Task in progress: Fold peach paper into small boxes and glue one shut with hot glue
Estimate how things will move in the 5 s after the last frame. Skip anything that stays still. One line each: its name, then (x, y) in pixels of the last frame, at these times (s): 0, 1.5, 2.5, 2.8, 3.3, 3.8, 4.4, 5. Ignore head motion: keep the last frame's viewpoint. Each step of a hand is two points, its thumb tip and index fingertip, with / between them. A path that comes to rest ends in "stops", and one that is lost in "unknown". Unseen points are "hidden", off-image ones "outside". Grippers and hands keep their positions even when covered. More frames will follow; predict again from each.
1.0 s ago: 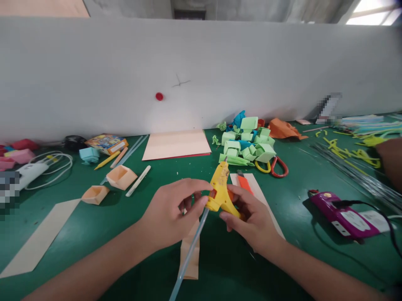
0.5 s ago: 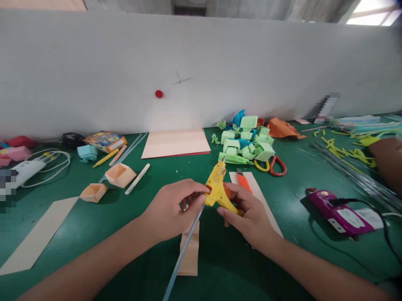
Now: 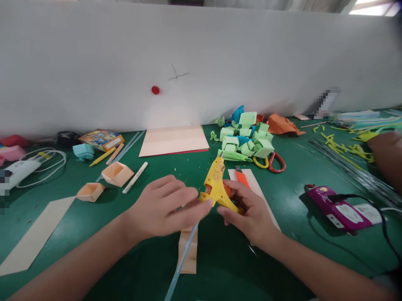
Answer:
yellow hot glue gun: (216, 181) (241, 169) (245, 171) (231, 184) (227, 192) (222, 208) (216, 212) (218, 212)
long translucent glue stick: (182, 258) (212, 243) (323, 212) (316, 224) (306, 226) (308, 216) (299, 215) (299, 214)
folded peach paper strip: (188, 248) (188, 239) (181, 223) (182, 218) (185, 209) (183, 212) (187, 219) (186, 219)
left hand: (195, 204)/(208, 206) (188, 222)/(196, 197) (180, 221)/(188, 208) (182, 218)/(190, 215) (188, 220)/(191, 218) (183, 219)/(186, 197) (187, 226)/(190, 196) (187, 223)/(191, 195)
right hand: (217, 210)/(219, 184) (242, 178)/(240, 166) (236, 190)/(230, 180) (225, 203)/(221, 194) (222, 210)/(225, 219) (223, 226)/(215, 224) (217, 225)/(221, 238) (219, 223)/(224, 238)

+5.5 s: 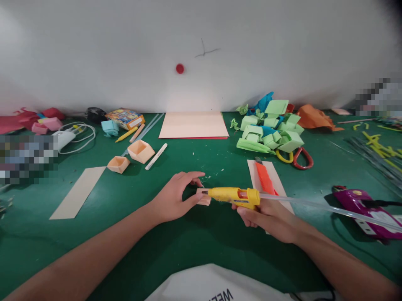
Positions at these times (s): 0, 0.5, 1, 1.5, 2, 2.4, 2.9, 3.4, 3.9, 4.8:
left hand: (201, 193)/(205, 176) (204, 202)/(203, 190) (202, 201)/(204, 188) (202, 203)/(206, 191) stops
right hand: (236, 207)/(239, 221) (236, 207)/(241, 222) (237, 208)/(241, 222) (237, 207)/(242, 222) (239, 208)/(240, 219) (238, 208)/(242, 221) (239, 208)/(246, 223) stops

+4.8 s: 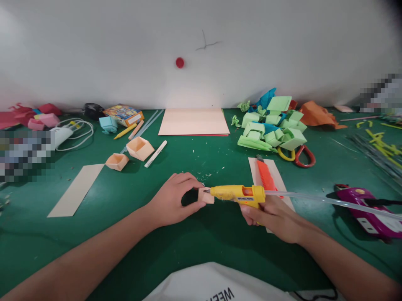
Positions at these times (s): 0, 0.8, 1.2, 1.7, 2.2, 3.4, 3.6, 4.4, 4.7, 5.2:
right hand: (240, 206)/(250, 222) (241, 208)/(253, 223) (244, 206)/(243, 211) (242, 204)/(237, 205) (243, 204)/(253, 221) (244, 205)/(244, 214) (244, 204)/(239, 205) (244, 206)/(240, 207) (244, 206)/(253, 219) (244, 206)/(244, 212)

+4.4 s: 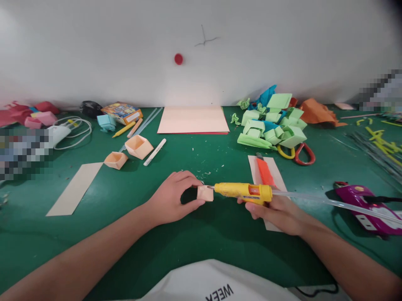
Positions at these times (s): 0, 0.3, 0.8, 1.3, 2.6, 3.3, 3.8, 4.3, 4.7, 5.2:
right hand: (244, 203)/(239, 204) (244, 203)/(252, 216) (244, 203)/(244, 210) (244, 203)/(239, 205) (245, 202)/(249, 214) (244, 207)/(242, 208) (245, 207)/(252, 217) (246, 204)/(251, 214) (246, 205)/(242, 207) (246, 207)/(245, 212)

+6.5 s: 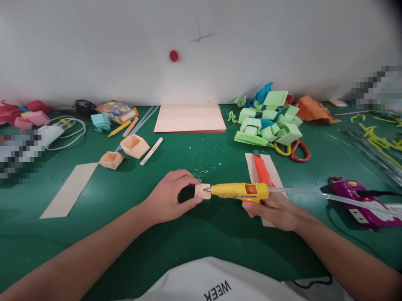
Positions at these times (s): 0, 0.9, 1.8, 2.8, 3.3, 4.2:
long translucent glue stick: (334, 197) (336, 200) (336, 204) (338, 200) (340, 202) (340, 207)
right hand: (241, 203)/(247, 215) (241, 203)/(237, 204) (241, 205)/(238, 207) (242, 201)/(236, 203) (241, 202)/(238, 205) (240, 205)/(234, 206)

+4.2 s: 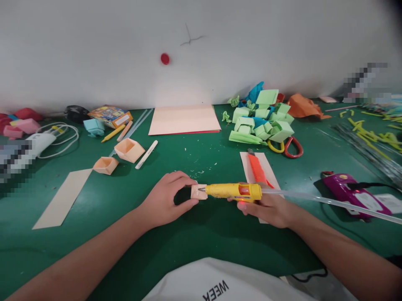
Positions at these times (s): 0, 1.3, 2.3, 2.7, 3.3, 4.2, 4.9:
long translucent glue stick: (330, 201) (331, 197) (330, 193) (329, 192) (329, 190) (331, 196) (331, 193)
right hand: (236, 205)/(230, 206) (236, 202)/(246, 214) (238, 201)/(243, 209) (239, 199)/(246, 209) (240, 200)/(248, 210) (239, 208)/(236, 208) (239, 203)/(246, 210)

